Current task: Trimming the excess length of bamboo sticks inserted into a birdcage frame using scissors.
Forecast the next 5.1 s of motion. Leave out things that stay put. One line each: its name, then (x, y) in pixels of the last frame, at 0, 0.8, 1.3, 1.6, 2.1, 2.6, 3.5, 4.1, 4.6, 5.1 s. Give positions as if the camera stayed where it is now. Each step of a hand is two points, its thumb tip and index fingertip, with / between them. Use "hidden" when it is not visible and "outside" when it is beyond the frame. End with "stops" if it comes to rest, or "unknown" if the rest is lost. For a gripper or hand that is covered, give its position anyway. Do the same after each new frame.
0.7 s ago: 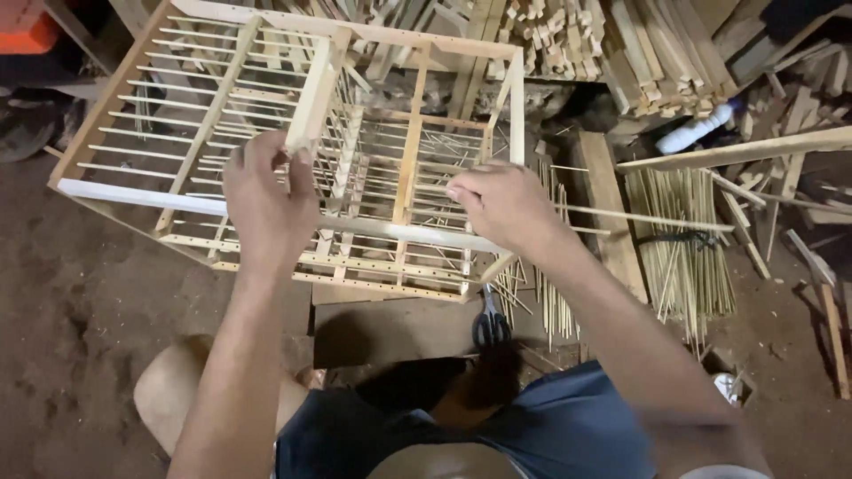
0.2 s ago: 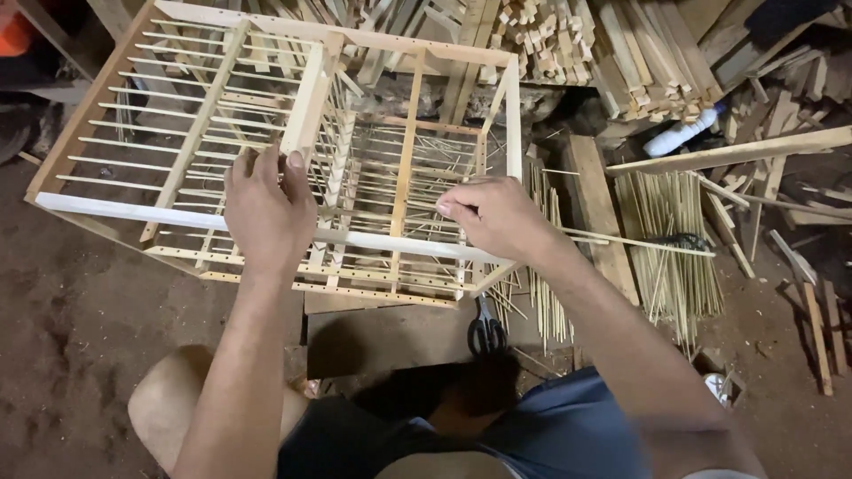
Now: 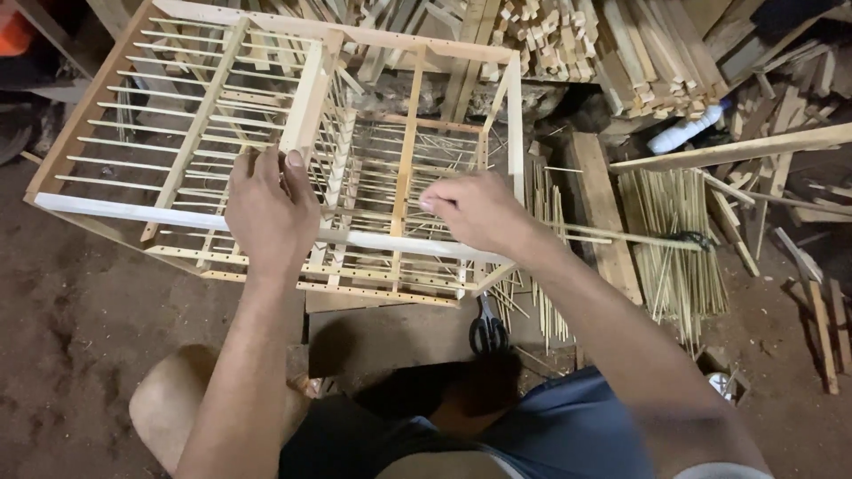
thin bamboo stick: (543, 222) (485, 209) (461, 206) (449, 196) stops
thin bamboo stick: hidden hidden hidden hidden hidden hidden (536, 225) (676, 256) (571, 206) (545, 206)
left hand: (292, 158)/(282, 153) (285, 192)/(289, 176) (286, 185)/(287, 169) (327, 200)/(323, 181) (546, 301)/(543, 294) (522, 304)/(516, 299) (539, 306)/(527, 302) (579, 315)/(576, 338) (301, 132)/(290, 124) (297, 132)/(299, 139)
right hand: (424, 203)/(424, 210) (368, 194)/(380, 200) (339, 189)/(346, 197) (393, 179)/(382, 170) (571, 256)/(570, 257) (543, 287)/(543, 299) (544, 291)/(538, 288) (606, 297)/(609, 289) (454, 181)/(460, 184) (431, 184)/(431, 184)

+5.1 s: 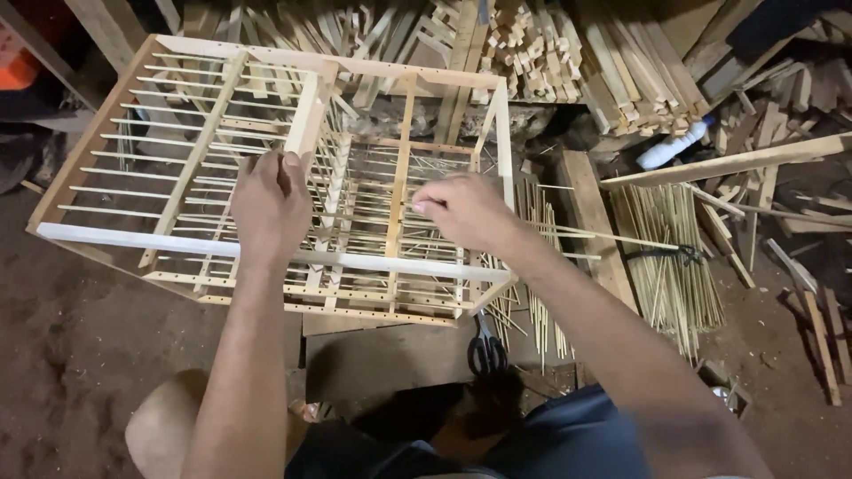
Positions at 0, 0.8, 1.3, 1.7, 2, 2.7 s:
thin bamboo stick: (537, 224) (492, 216) (451, 211) (450, 209) (439, 210) (390, 187)
left hand: (289, 163)/(292, 169) (269, 165)/(280, 187) (272, 165)/(284, 184) (271, 165)/(283, 181) (273, 166)/(269, 164) (520, 317)/(516, 307)
right hand: (420, 207)/(420, 208) (367, 204)/(380, 206) (342, 203)/(341, 203) (331, 201)/(330, 205) (327, 200)/(323, 198) (549, 299)/(548, 299)

